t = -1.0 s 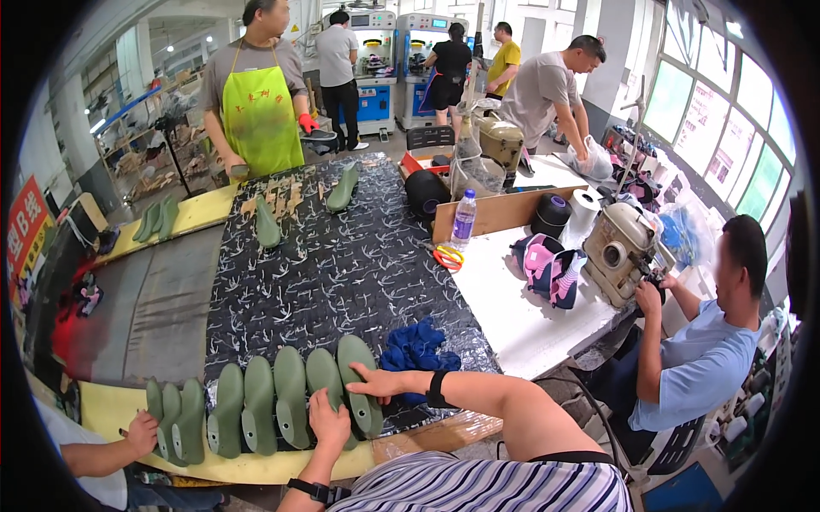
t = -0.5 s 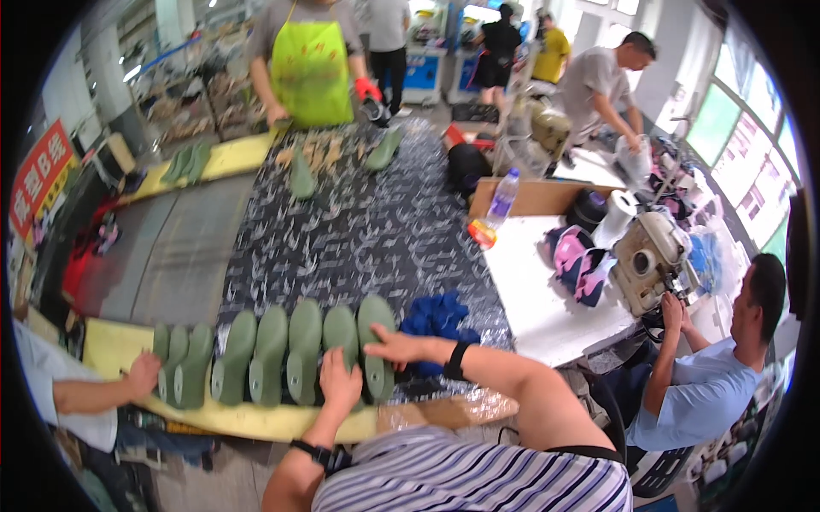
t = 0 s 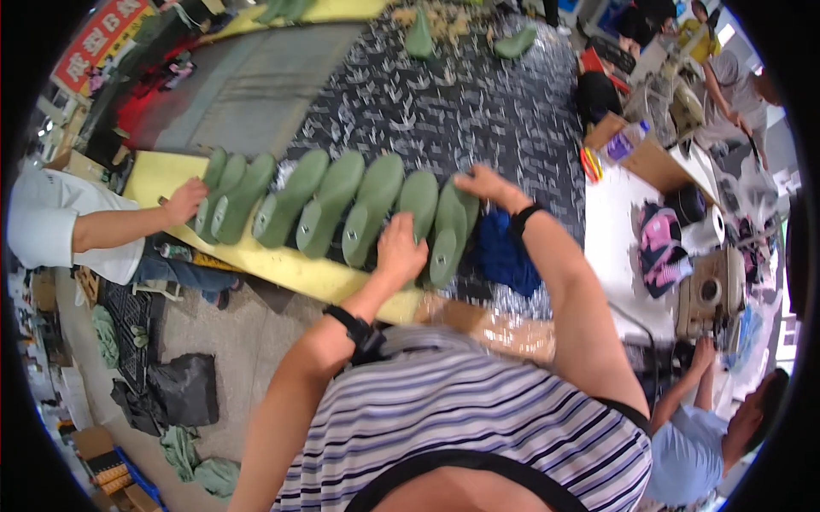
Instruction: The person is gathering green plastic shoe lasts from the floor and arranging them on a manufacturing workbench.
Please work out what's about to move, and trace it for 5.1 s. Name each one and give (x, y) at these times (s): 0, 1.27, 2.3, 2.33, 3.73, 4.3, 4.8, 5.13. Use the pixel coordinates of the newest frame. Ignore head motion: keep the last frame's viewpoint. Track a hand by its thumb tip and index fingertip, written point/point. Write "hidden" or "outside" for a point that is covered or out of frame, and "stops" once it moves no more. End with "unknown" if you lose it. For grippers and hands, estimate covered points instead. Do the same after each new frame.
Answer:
green plastic shoe last: (452, 228) (399, 54) (399, 54) (399, 54) hidden hidden hidden hidden
left hand: (421, 240)/(409, 214) (421, 245)/(409, 218) (400, 242)/(389, 210) (399, 241)/(388, 208) (382, 452)/(385, 449) (282, 417)/(286, 414) (261, 417)/(265, 414) (249, 479)/(253, 477)
right hand: (453, 181)/(469, 176) (441, 104)/(439, 106) (443, 273)/(446, 265) (443, 273)/(446, 264) (204, 415)/(209, 413) (173, 408)/(176, 403) (189, 465)/(190, 462) (190, 455)/(192, 452)

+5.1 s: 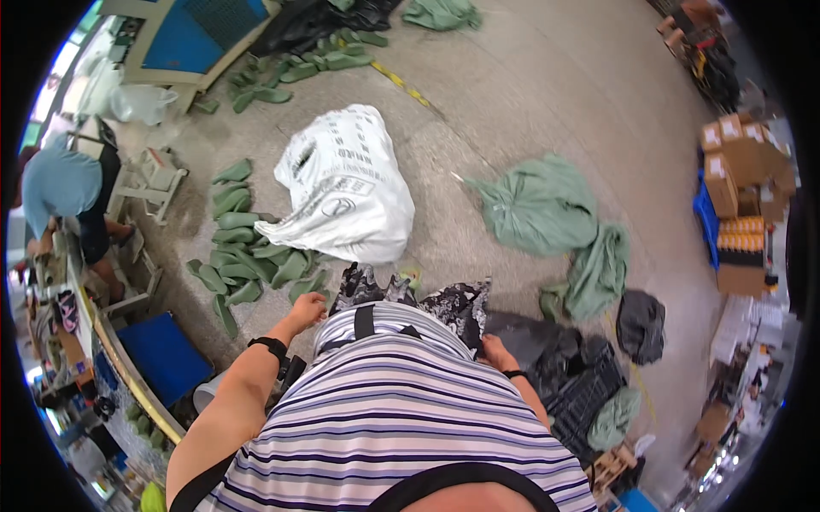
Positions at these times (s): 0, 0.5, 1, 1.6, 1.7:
left hand: (324, 307)/(326, 303) (380, 307)/(379, 305) (433, 273)/(433, 270) (378, 162)/(379, 168) (378, 155)/(379, 162)
right hand: (480, 337)/(474, 337) (517, 227)/(510, 228) (486, 94)/(484, 97) (310, 66)/(311, 68) (305, 67)/(308, 69)

